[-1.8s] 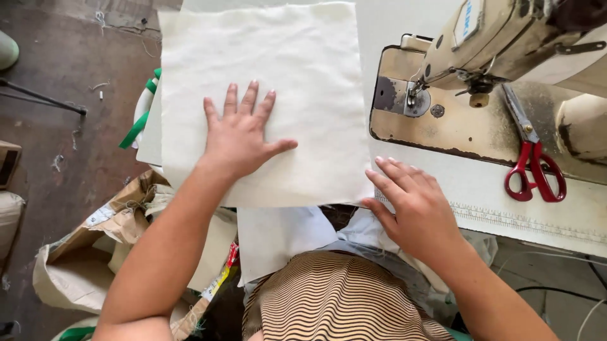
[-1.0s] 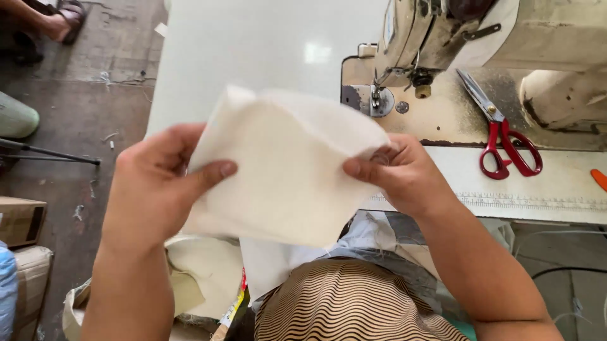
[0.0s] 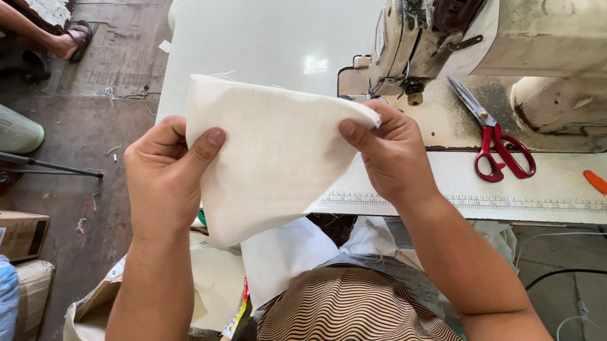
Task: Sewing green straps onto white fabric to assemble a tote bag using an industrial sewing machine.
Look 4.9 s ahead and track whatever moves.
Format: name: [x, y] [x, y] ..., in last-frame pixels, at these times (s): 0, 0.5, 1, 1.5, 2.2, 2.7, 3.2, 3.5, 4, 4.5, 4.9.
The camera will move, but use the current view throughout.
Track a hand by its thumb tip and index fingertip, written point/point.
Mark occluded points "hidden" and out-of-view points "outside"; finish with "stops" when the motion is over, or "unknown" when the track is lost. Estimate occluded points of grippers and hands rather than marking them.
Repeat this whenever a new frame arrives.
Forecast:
large white fabric panel: [275, 152] [278, 161] [259, 157] [117, 132] [250, 149] [242, 153] [260, 168] [254, 181] [247, 153] [254, 147] [256, 156]
red-handled scissors: [491, 131] [491, 131] [491, 131] [491, 131] [491, 131] [490, 127] [394, 235] [375, 216] [457, 173] [511, 122] [511, 122]
left hand: [218, 131]/[212, 140] [217, 131]/[210, 131] [176, 122]/[174, 130] [94, 215]/[88, 204] [326, 185]/[325, 189] [341, 154]/[336, 137] [338, 164]/[335, 148] [339, 165]/[336, 147] [343, 184]/[351, 167] [322, 133]/[313, 118] [307, 141]/[306, 123]
right hand: [347, 125]/[346, 115] [361, 124]/[360, 117] [339, 114]/[340, 106] [234, 96]/[236, 99] [359, 174]/[351, 163] [490, 160]/[503, 146] [393, 256]/[403, 274] [366, 233]/[376, 253] [433, 193]/[454, 213] [402, 156]/[416, 133] [341, 166]/[345, 146]

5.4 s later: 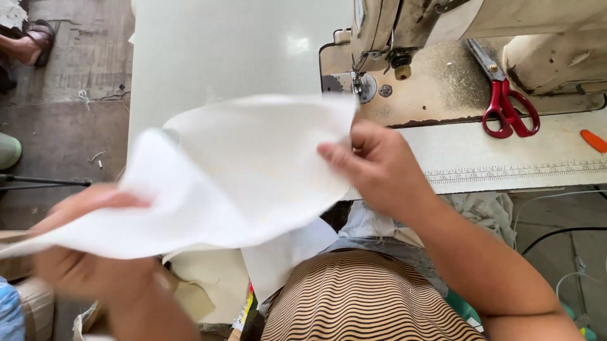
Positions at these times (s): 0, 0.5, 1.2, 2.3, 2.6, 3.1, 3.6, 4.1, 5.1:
large white fabric panel: [237, 175] [223, 138] [249, 128] [232, 125] stops
red-handled scissors: [500, 87] [500, 87] [500, 87] [500, 87] [499, 88] [453, 269] [403, 276] [457, 217] [485, 114]
small white fabric pocket piece: hidden hidden hidden [377, 260] [304, 249] [315, 219] [326, 216] [315, 192] [371, 172]
right hand: [322, 156]/[314, 156] [371, 176]/[334, 205] [411, 212]/[406, 210] [488, 175]/[494, 164] [489, 121]/[510, 105] [473, 289]/[470, 308] [436, 299]/[421, 331] [451, 254]/[463, 260] [391, 203]/[396, 175]

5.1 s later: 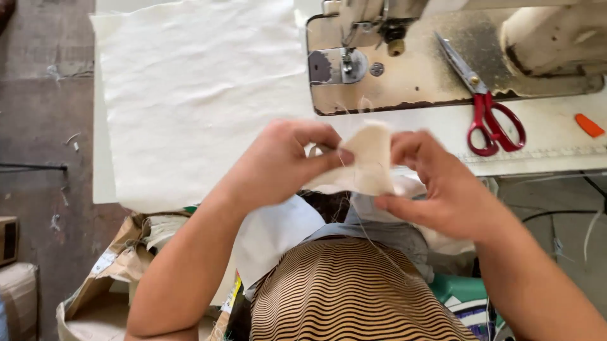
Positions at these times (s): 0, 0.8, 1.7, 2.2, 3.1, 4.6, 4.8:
red-handled scissors: [481, 97] [481, 97] [481, 97] [481, 97] [481, 97] [431, 209] [454, 208]
small white fabric pocket piece: [360, 161] [369, 188] [352, 155] [346, 154] [344, 127] [350, 116] [350, 112]
left hand: [349, 156]/[338, 162] [323, 172]/[341, 172] [279, 176]/[281, 146] [231, 142]/[225, 145] [311, 212]/[322, 183] [407, 137]/[405, 101] [398, 186]/[408, 124]
right hand: [381, 195]/[386, 165] [384, 200]/[371, 137] [383, 205]/[382, 197] [367, 176]/[364, 167] [375, 192]/[367, 140] [419, 230]/[399, 256] [440, 231]/[427, 248]

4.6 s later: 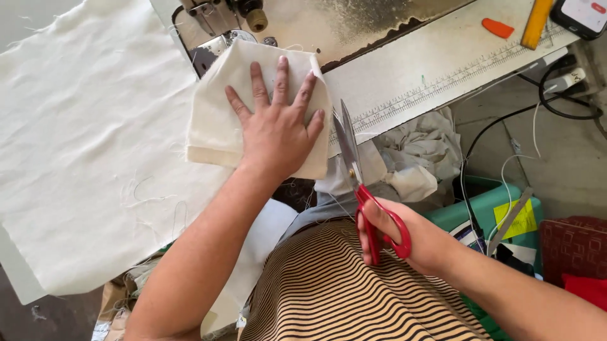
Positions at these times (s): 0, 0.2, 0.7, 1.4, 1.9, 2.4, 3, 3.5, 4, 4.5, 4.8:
red-handled scissors: [360, 188] [383, 177] [401, 59] [395, 56] stops
small white fabric pocket piece: [261, 109] [258, 106] [291, 156] [283, 117] [267, 120] [261, 143] [256, 144] [254, 147] [246, 154] [268, 192] [281, 190]
left hand: [326, 110]/[313, 71] [337, 163]/[321, 96] [287, 222]/[313, 205] [293, 110]/[282, 87] [248, 126]/[188, 15] [216, 157]/[60, 80] [185, 156]/[51, 95] [187, 160]/[35, 96] [170, 166]/[23, 100] [267, 200]/[244, 152] [280, 218]/[282, 202]
right hand: [368, 203]/[362, 233] [391, 193]/[386, 213] [415, 114]/[409, 82] [305, 112]/[308, 89] [278, 126]/[276, 112] [285, 127]/[286, 104] [289, 117]/[289, 94] [292, 119]/[293, 87] [300, 122]/[298, 87] [268, 188]/[257, 184] [314, 192]/[308, 170]

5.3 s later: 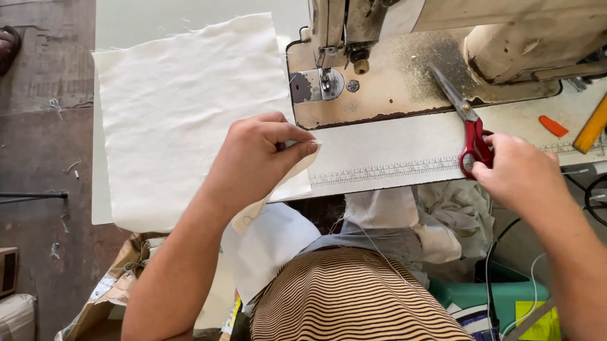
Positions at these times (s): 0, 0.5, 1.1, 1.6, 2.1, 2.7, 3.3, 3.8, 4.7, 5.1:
large white fabric panel: [194, 121] [194, 121] [194, 121] [194, 121] [194, 121] [194, 131] [221, 128] [267, 127] [300, 151] [301, 151]
red-handled scissors: [471, 123] [386, 203] [376, 202] [448, 110] stops
small white fabric pocket piece: [285, 180] [293, 192] [284, 193] [314, 143] [331, 230] [216, 328] [225, 177] [258, 155] [288, 164] [305, 152]
left hand: [313, 145]/[313, 144] [314, 151]/[315, 150] [304, 148]/[307, 147] [273, 133]/[242, 152] [322, 289]/[309, 291] outside [187, 153]/[193, 155] [216, 136]/[205, 99] [263, 138]/[258, 124] [265, 122]/[259, 113]
right hand: [476, 164]/[485, 150] [378, 250]/[411, 238] [362, 249]/[399, 227] [440, 141]/[459, 145] [349, 198]/[316, 171] [216, 170]/[218, 168] [288, 160]/[290, 125] [353, 174]/[374, 155] [342, 126]/[345, 119] [349, 107]/[353, 95]

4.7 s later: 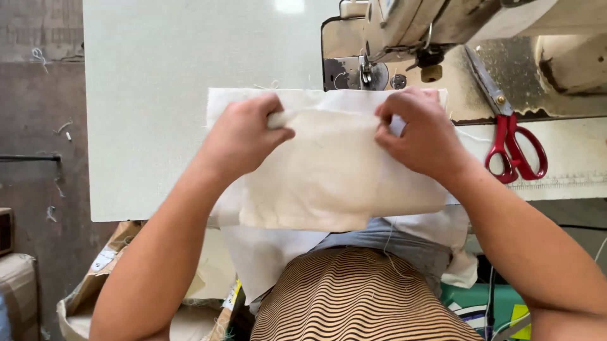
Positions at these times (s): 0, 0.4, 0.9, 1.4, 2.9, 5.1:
large white fabric panel: [327, 156] [326, 153] [326, 146] [326, 145] [308, 150] hidden
small white fabric pocket piece: [311, 169] [331, 155] [328, 150] [326, 150] [309, 132] [323, 120]
left hand: [286, 139]/[280, 119] [289, 118]/[281, 105] [281, 115]/[276, 104] [366, 154]/[367, 109] [316, 135]/[297, 80] [84, 238]/[77, 239]
right hand: [378, 131]/[383, 124] [387, 107]/[394, 94] [385, 100]/[393, 92] [386, 103]/[395, 89] [361, 141]/[366, 101] unknown

